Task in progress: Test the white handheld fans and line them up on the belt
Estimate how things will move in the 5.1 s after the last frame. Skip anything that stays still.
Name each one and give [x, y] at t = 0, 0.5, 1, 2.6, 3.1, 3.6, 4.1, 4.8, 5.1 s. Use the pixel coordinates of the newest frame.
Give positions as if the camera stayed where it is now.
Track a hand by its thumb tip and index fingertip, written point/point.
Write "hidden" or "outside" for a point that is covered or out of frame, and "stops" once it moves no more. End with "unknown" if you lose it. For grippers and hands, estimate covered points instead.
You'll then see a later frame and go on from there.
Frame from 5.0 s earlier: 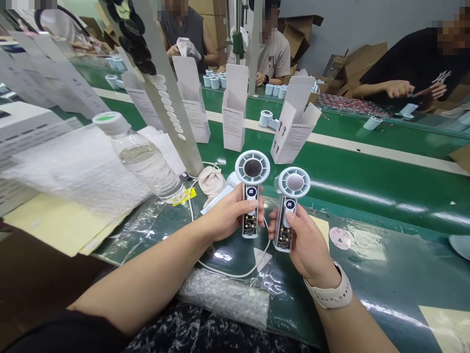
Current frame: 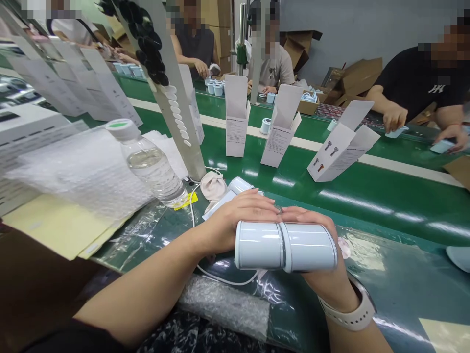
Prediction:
pale blue handheld fan: [259, 243] [208, 199] [213, 194] [294, 239] [322, 235] [436, 244] [445, 257] stops
pale blue handheld fan: [308, 246] [374, 246] [433, 246] hidden [356, 226] outside outside stops
pale blue handheld fan: [228, 196] [228, 196] [228, 196] [228, 196] [245, 190] [234, 191] [247, 187] [231, 190] [235, 191]
white charging cable: [226, 281] [226, 281] [226, 281] [226, 281] [226, 281] [226, 281] [226, 281] [213, 310] [218, 311]
left hand: [267, 234]/[284, 225] [250, 227]/[262, 210] [243, 216]/[241, 202] [279, 324]/[282, 203] [257, 203]/[258, 185] [238, 194]/[233, 172] [255, 192]/[249, 184] [254, 205]/[246, 182] [259, 204]/[245, 187]

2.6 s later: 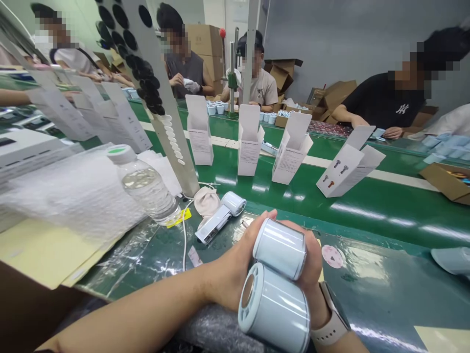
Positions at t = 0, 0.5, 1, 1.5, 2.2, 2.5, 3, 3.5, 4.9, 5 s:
pale blue handheld fan: [279, 250] [311, 245] [420, 248] [425, 260] stops
pale blue handheld fan: hidden [338, 235] [460, 255] [436, 261] stops
pale blue handheld fan: [222, 216] [237, 205] [228, 206] [238, 203] [222, 206] [227, 206] [237, 213] [259, 234] [252, 218] [259, 226]
white charging cable: [184, 255] [184, 255] [184, 255] [184, 255] [201, 337] [209, 335] [218, 312] stops
left hand: [272, 342]/[269, 216] [249, 216]/[250, 199] [231, 209]/[226, 187] [246, 206]/[241, 198] [245, 219]/[237, 197] [250, 218]/[237, 202] [253, 224]/[246, 209] [269, 258]/[271, 229] [267, 237]/[256, 217] [269, 240]/[261, 222]

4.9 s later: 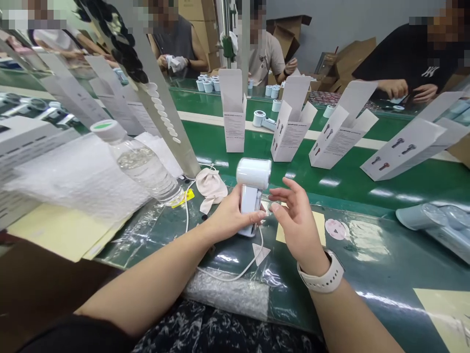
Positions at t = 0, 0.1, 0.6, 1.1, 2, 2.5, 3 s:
pale blue handheld fan: [251, 194] [258, 201] [289, 204] [303, 211] [309, 217] [303, 209] [299, 196]
left hand: [267, 213]/[256, 194] [269, 214]/[262, 199] [269, 233]/[289, 215] [263, 218]/[281, 202] [264, 224]/[267, 218] [266, 227]/[263, 208] [274, 241]/[262, 211]
right hand: [274, 202]/[283, 182] [280, 199]/[282, 183] [327, 195]/[313, 178] [349, 188]/[309, 170] [332, 186]/[299, 187] [324, 191]/[294, 190] [321, 187]/[298, 188]

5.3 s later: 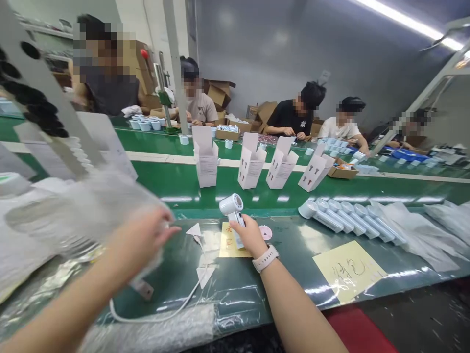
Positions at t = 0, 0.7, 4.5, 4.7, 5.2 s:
pale blue handheld fan: [236, 218] [197, 238] hidden hidden hidden
bubble wrap bag: [103, 211] [150, 229] hidden hidden hidden
left hand: [189, 233]/[186, 226] [181, 225]/[183, 221] unknown
right hand: [232, 220]/[235, 226] [199, 253]/[197, 243] [274, 160]/[277, 154] [272, 166]/[275, 162] [275, 159]/[279, 155]

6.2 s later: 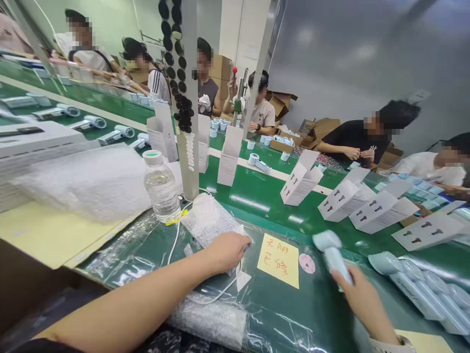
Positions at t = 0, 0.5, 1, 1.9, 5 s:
pale blue handheld fan: [333, 256] [246, 244] [259, 256] hidden hidden
pale blue handheld fan: [402, 280] [402, 280] [402, 280] [402, 280] [382, 271]
left hand: [241, 250]/[251, 248] [233, 217]/[238, 208] [248, 239]/[267, 230] [284, 267]/[297, 265] [216, 209]/[221, 217]
right hand: [333, 270]/[338, 275] [252, 265]/[251, 257] [251, 257]/[255, 272] [245, 274]/[248, 230] [369, 276]/[374, 283]

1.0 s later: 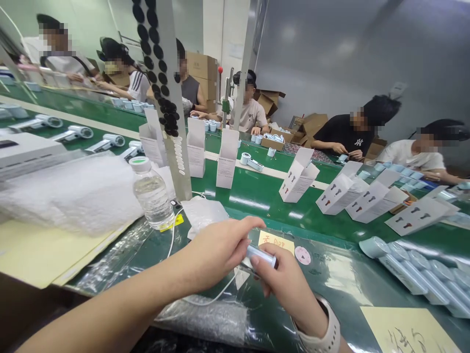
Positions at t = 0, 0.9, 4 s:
pale blue handheld fan: [389, 262] [389, 262] [374, 257]
left hand: [244, 239]/[262, 229] [278, 262]/[289, 260] [211, 213]/[217, 220]
right hand: [248, 256]/[253, 270] [243, 274]/[243, 231] [363, 263]/[369, 269]

